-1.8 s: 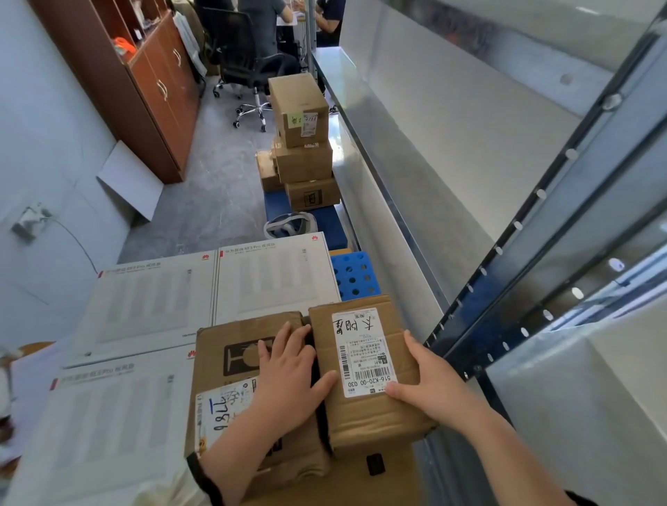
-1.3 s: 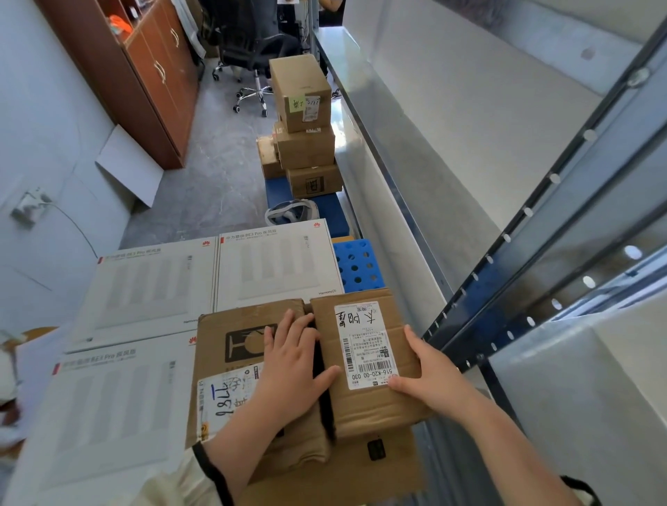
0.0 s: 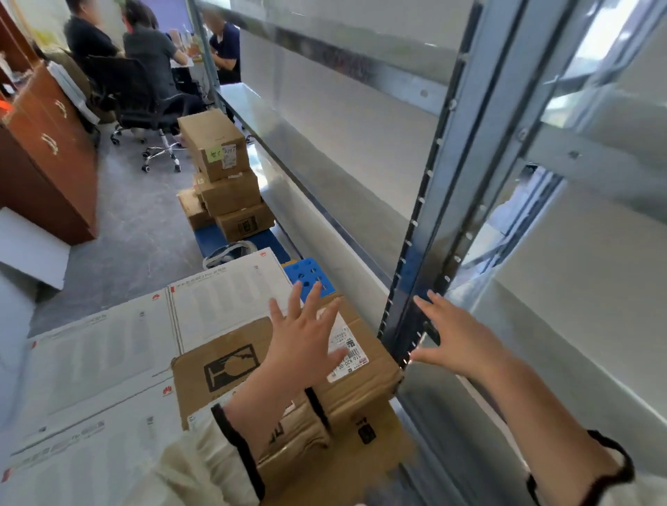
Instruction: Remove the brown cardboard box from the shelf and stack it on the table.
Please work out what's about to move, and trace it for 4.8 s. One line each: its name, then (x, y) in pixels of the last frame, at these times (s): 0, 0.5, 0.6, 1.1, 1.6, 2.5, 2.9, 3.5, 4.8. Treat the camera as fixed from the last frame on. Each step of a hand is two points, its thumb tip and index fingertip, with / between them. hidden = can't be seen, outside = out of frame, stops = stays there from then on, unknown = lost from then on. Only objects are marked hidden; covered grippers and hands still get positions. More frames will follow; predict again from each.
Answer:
brown box labeled 7786: hidden hidden hidden hidden hidden outside outside (378, 286) (332, 253)
left hand: (351, 342)/(339, 290) outside outside unknown
right hand: (404, 352)/(414, 288) outside outside unknown

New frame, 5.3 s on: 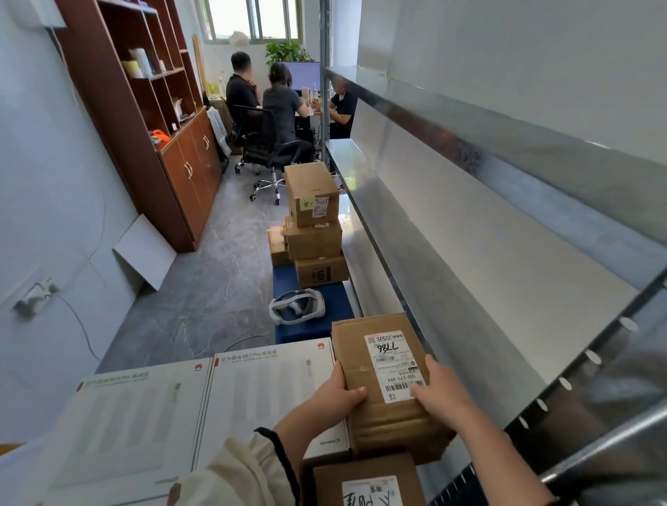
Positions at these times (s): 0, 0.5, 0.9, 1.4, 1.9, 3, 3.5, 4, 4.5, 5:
left hand: (369, 385)/(354, 355) (369, 392)/(352, 362) (369, 393)/(352, 364) (360, 382)/(340, 352) (378, 408)/(360, 346) unknown

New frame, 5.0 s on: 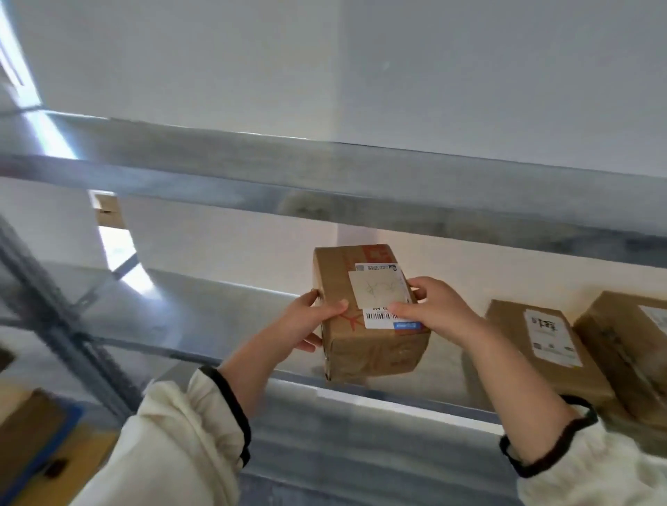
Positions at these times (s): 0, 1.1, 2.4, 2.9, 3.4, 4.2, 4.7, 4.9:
brown box with red print and blue-edged label: (370, 308) outside hidden hidden hidden hidden hidden hidden
left hand: (347, 298)/(323, 289) outside unknown
right hand: (384, 302)/(398, 279) outside unknown

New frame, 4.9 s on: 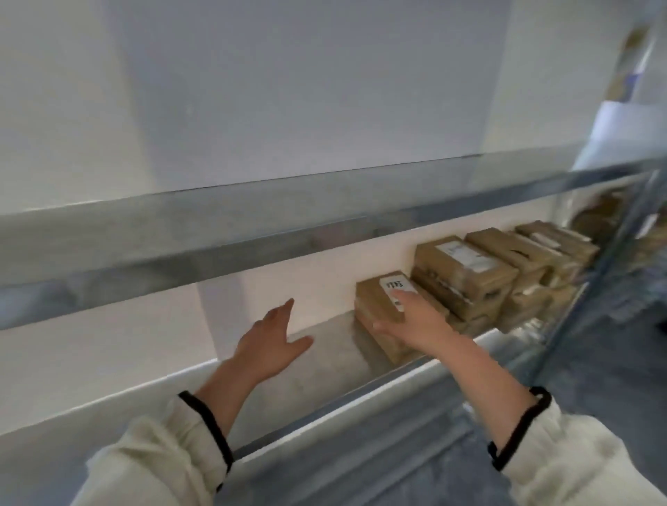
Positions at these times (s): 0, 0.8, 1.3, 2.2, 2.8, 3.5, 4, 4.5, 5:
brown box with short white label and bold Chinese handwriting: (396, 311) (418, 309) (418, 307) (288, 383) hidden hidden hidden hidden hidden
left hand: (315, 332)/(292, 293) (409, 305)/(378, 283) (410, 305)/(387, 297) (284, 387)/(240, 377) unknown
right hand: (370, 320)/(383, 291) (430, 299)/(439, 287) (426, 299)/(422, 284) (301, 373)/(280, 344) unknown

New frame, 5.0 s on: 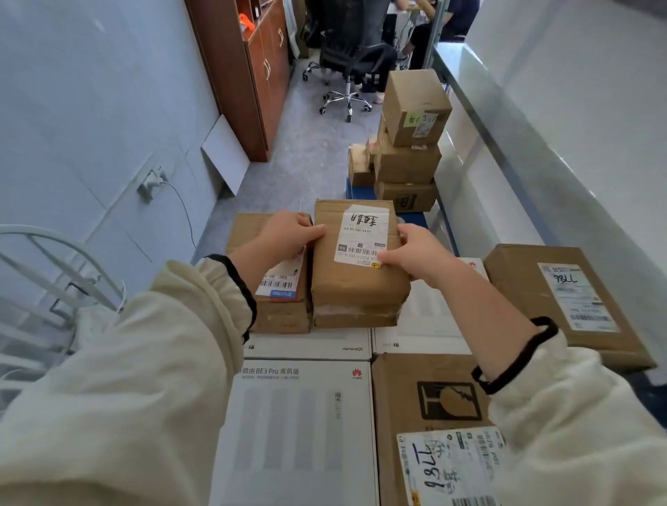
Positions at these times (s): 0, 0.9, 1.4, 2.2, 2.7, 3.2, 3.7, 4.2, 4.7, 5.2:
left hand: (327, 226)/(315, 245) (327, 236)/(316, 235) (341, 245)/(340, 193) unknown
right hand: (375, 254)/(383, 230) (374, 260)/(384, 236) (436, 259)/(460, 198) unknown

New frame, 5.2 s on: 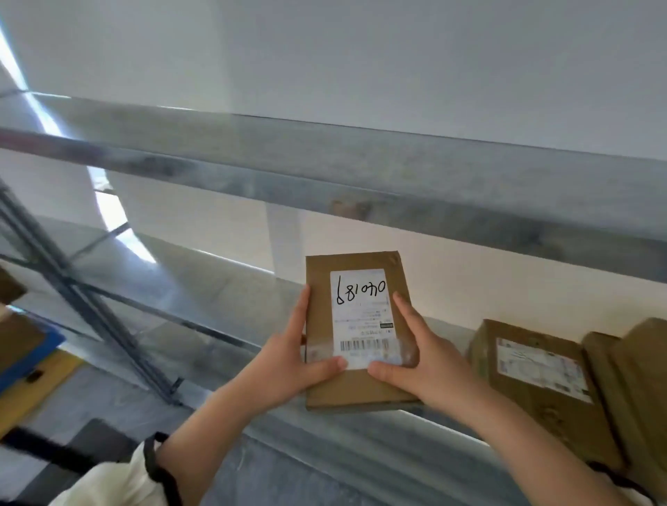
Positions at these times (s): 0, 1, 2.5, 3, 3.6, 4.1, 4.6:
brown box labeled 040189: (360, 329) outside outside outside outside outside outside
left hand: (348, 357)/(306, 277) outside outside outside outside outside outside
right hand: (361, 367)/(393, 284) outside outside outside outside outside outside

